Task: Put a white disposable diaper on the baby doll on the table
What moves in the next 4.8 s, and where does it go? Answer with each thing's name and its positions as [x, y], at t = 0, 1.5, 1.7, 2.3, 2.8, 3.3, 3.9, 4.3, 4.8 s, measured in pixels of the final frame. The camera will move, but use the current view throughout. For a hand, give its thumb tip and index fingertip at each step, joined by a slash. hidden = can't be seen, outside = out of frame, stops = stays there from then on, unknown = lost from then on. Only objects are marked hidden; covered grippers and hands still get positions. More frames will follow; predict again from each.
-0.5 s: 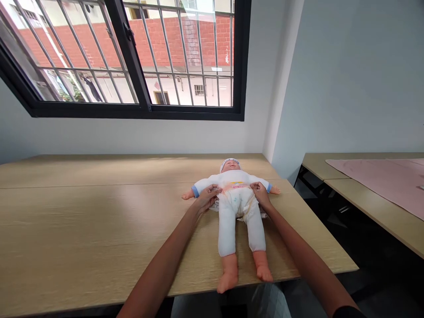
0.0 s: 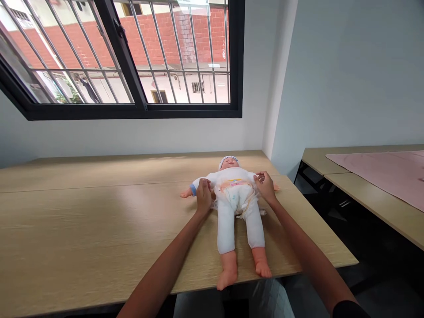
white disposable diaper: [236, 194] [236, 196] [234, 192] [230, 191] stops
left hand: [206, 179]/[210, 187] [246, 205]/[253, 195] [243, 210]/[260, 197] [245, 204]/[257, 202] [240, 220]/[253, 203] [260, 207]/[256, 196] [260, 204]/[257, 185] [261, 203]/[256, 192] [259, 205]/[263, 194]
right hand: [255, 175]/[257, 175] [258, 187]/[262, 191] [264, 217]/[257, 212] [262, 194]/[263, 194] [262, 185]/[262, 184] [263, 181]/[262, 179] [263, 181]/[261, 177] [266, 205]/[262, 195] [261, 192]/[263, 195]

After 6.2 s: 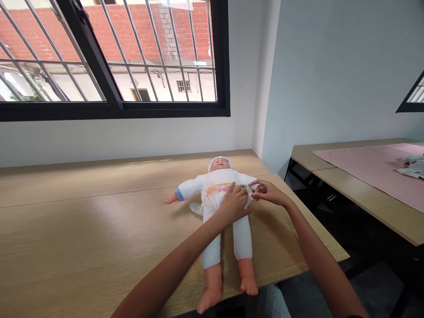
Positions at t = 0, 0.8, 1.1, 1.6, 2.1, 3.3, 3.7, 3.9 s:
left hand: [251, 208]/[247, 200] [251, 206]/[253, 192] [249, 197]/[247, 194] [244, 192]/[245, 192] [241, 191]/[244, 188] [256, 213]/[248, 195] [253, 212]/[249, 199] [250, 210]/[249, 203]
right hand: [252, 196]/[249, 187] [252, 196]/[247, 183] [250, 195]/[245, 184] [248, 196]/[246, 189] [246, 194]/[246, 190] [251, 185]/[259, 184] [245, 189]/[251, 186] [245, 188]/[251, 185]

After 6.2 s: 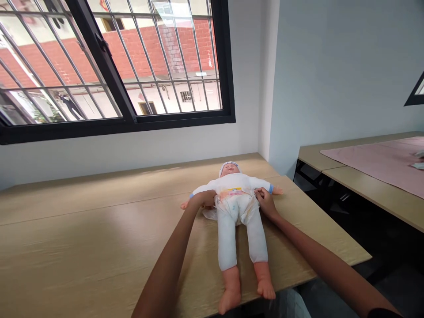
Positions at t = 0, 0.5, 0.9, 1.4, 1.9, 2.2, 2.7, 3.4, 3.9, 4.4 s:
white disposable diaper: [236, 202] [236, 202] [237, 202] [246, 201] [246, 201] [239, 199] [239, 199] hidden hidden hidden
right hand: [255, 191]/[255, 194] [255, 191]/[254, 194] [255, 191]/[254, 194] [254, 192]/[254, 196] [255, 191]/[255, 194] [258, 172]/[256, 175] [232, 193]/[230, 190] [230, 197]/[241, 187] [231, 194]/[244, 187] [233, 197]/[245, 187]

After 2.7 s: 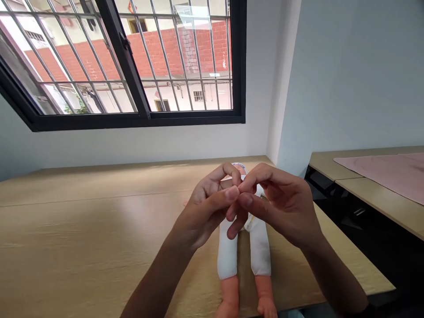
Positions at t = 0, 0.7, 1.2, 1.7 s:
left hand: [240, 190]/[234, 191] [242, 185]/[240, 193] [244, 190]/[241, 195] [245, 193]/[241, 198]
right hand: [241, 200]/[239, 197] [239, 206]/[251, 195] [241, 201]/[255, 195] [242, 206]/[256, 194]

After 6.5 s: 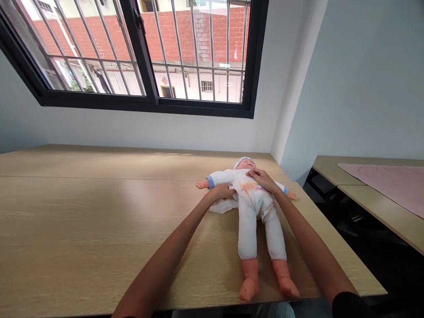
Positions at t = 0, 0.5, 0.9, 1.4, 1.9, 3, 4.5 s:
right hand: [249, 171]/[245, 176] [248, 171]/[245, 176] [241, 174]/[241, 176] [221, 203]/[224, 199] unknown

